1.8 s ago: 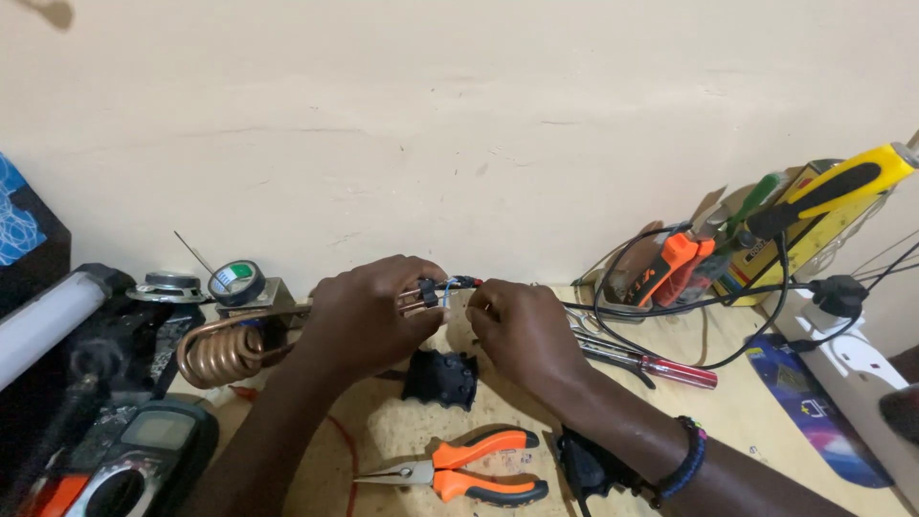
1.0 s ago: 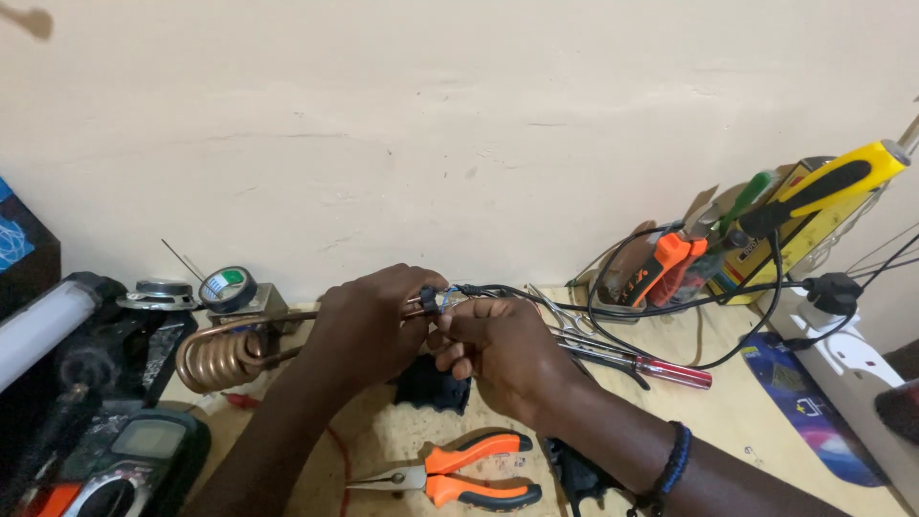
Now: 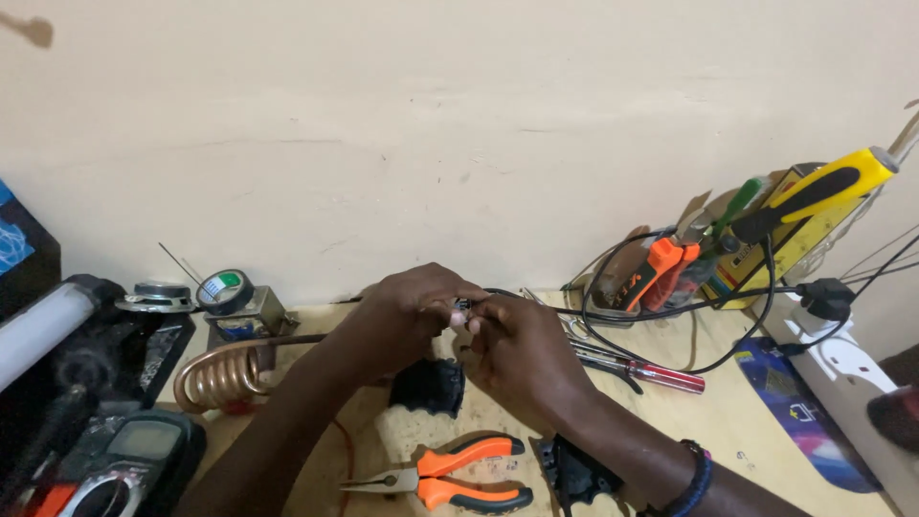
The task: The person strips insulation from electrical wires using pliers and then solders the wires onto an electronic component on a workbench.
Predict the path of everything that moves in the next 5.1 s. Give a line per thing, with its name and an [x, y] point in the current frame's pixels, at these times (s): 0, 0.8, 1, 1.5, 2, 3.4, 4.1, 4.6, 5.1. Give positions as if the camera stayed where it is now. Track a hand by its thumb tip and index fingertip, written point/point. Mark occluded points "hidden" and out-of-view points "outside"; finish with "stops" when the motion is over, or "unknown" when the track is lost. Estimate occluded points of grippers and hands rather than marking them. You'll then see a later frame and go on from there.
left hand: [473, 312]/[489, 293] [465, 301]/[458, 305] [470, 296]/[456, 304] [462, 297]/[454, 303] [457, 290]/[452, 295] [459, 296]/[457, 295] [455, 291]/[450, 292] [457, 292]/[435, 305] [457, 296]/[443, 304]
right hand: [471, 317]/[458, 330] [489, 312]/[481, 306] [482, 309]/[478, 304] [481, 304]/[471, 294] [481, 298]/[463, 287] [475, 302]/[470, 293] [471, 296]/[468, 302] [462, 309]/[444, 311] [462, 299]/[454, 297]

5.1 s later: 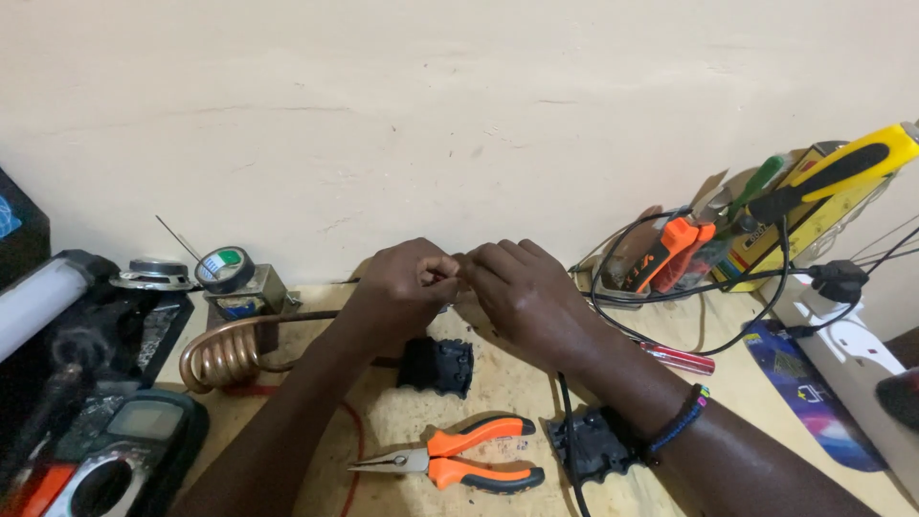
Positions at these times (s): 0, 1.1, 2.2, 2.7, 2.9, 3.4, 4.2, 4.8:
left hand: [466, 278]/[452, 285] [462, 284]/[462, 282] [459, 280]/[466, 278] [457, 276]/[464, 269] stops
right hand: [472, 280]/[464, 278] [468, 281]/[469, 278] [478, 281]/[476, 270] [480, 274]/[474, 263] [483, 274]/[475, 263] [484, 271]/[475, 266] [474, 276]/[473, 269] [479, 271]/[482, 289]

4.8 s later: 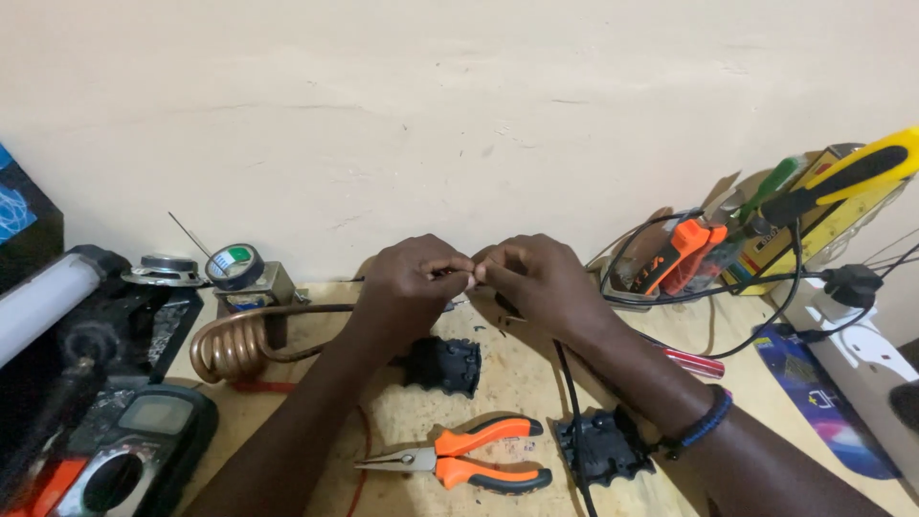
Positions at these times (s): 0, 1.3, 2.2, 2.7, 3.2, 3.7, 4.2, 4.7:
left hand: [477, 265]/[467, 268] [462, 273]/[472, 268] [468, 277]/[473, 272] [470, 285]/[462, 286] [475, 276]/[463, 288] [468, 279]/[461, 282] [471, 283]/[471, 275] [474, 281]/[472, 279]

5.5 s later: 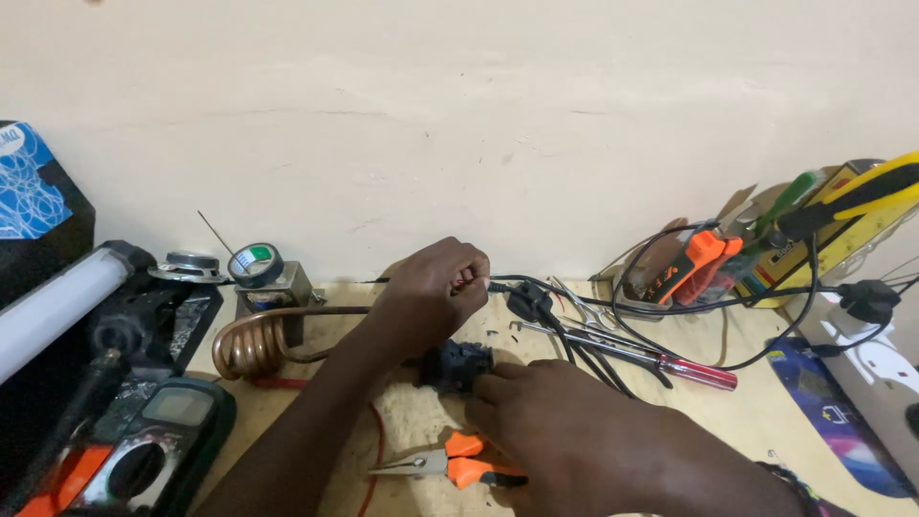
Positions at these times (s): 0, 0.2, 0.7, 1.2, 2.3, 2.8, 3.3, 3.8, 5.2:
orange-handled needle-nose pliers: [462, 460] [522, 392] [579, 275] [575, 287] [571, 300] [586, 280] [575, 270] [554, 268] [574, 284]
left hand: [475, 285]/[478, 289] [478, 285]/[478, 289] [484, 278]/[483, 281] [489, 284]/[482, 287] [487, 279]/[482, 286] [482, 283]/[482, 280] [472, 279]/[485, 276] [475, 307]/[487, 306] [480, 295]/[492, 298]
right hand: [496, 493]/[486, 439] [559, 427]/[549, 391] [593, 302]/[577, 274] [607, 309]/[580, 296] [580, 322]/[556, 289] [591, 304]/[567, 268] [583, 275]/[576, 259] [545, 260]/[552, 254] [590, 292]/[576, 284]

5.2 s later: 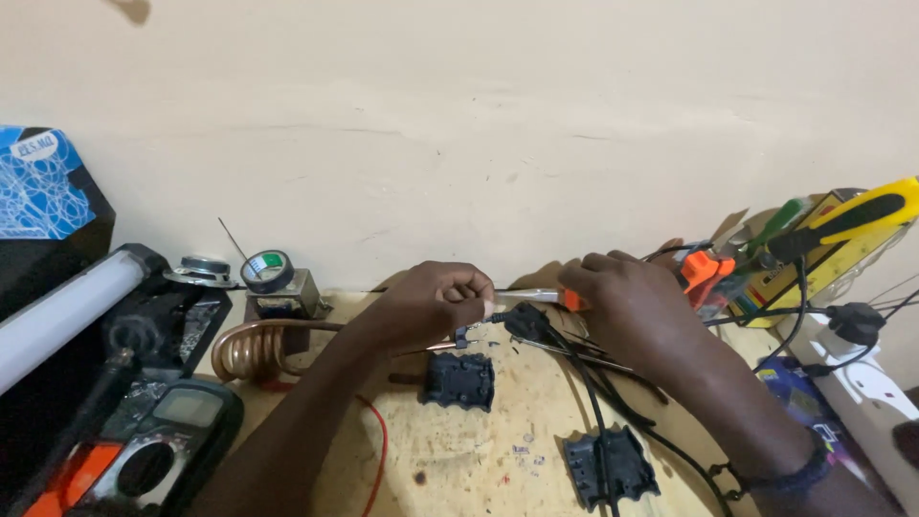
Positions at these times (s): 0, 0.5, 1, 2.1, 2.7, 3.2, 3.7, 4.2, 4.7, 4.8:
orange-handled needle-nose pliers: [574, 299] [571, 282] [569, 296] [581, 279] [558, 277] [558, 277] [557, 277] [556, 281] [567, 324] [574, 327]
left hand: [484, 307]/[495, 310] [483, 315]/[499, 315] [484, 311]/[495, 311] [472, 298]/[480, 294] [472, 295]/[480, 295] [472, 296]/[479, 295] [472, 298]/[481, 298] [471, 298]/[480, 298] [482, 306]/[482, 304] [482, 299]/[489, 307]
right hand: [589, 306]/[577, 298] [586, 279]/[568, 281] [572, 299]/[576, 300] [602, 300]/[573, 285] [573, 273]/[543, 268] [564, 279]/[540, 266] [562, 278]/[541, 267] [551, 273]/[542, 269] [580, 358]/[569, 345] [565, 354]/[564, 314]

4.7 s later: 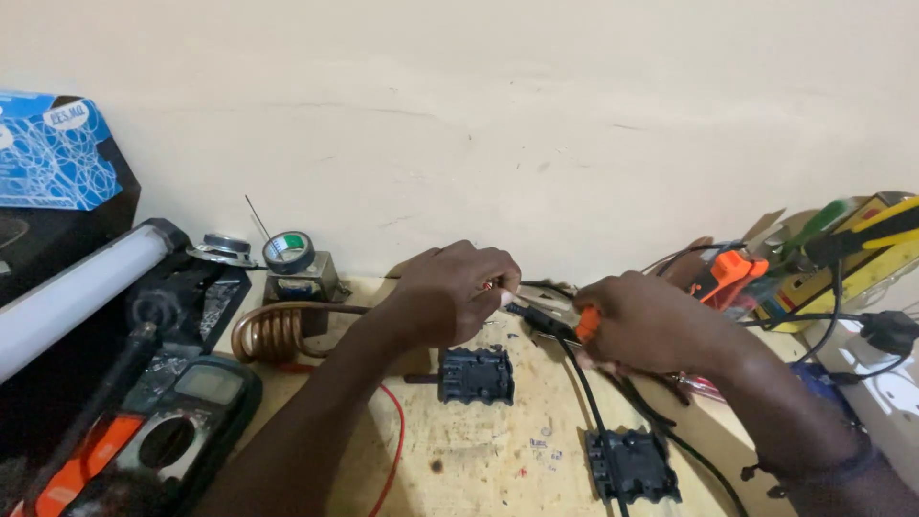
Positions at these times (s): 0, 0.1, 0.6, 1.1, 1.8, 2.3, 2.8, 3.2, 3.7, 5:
orange-handled needle-nose pliers: [587, 322] [593, 325] [601, 300] [592, 273] [587, 276] [588, 295] [593, 325] [542, 413] [500, 445] [584, 445]
copper coil immersion heater with wires: [293, 332] [292, 333] [294, 336] [293, 336] [294, 337] [294, 335] [293, 333] [294, 333] [294, 335] [396, 305]
left hand: [502, 300]/[502, 297] [502, 292]/[509, 300] [494, 290]/[497, 295] [496, 292]/[504, 292] [493, 289]/[507, 291] [496, 291]/[502, 294] [504, 288]/[508, 295] [494, 288]/[503, 296] [473, 288]/[504, 298] [529, 285]/[521, 286]
right hand: [600, 356]/[588, 342] [585, 351]/[583, 311] [605, 310]/[580, 298] [609, 287]/[581, 275] [597, 266]/[565, 266] [597, 303]/[585, 303] [593, 356]/[600, 355] [545, 431]/[539, 413] [496, 451]/[501, 421] [444, 265]/[424, 262]

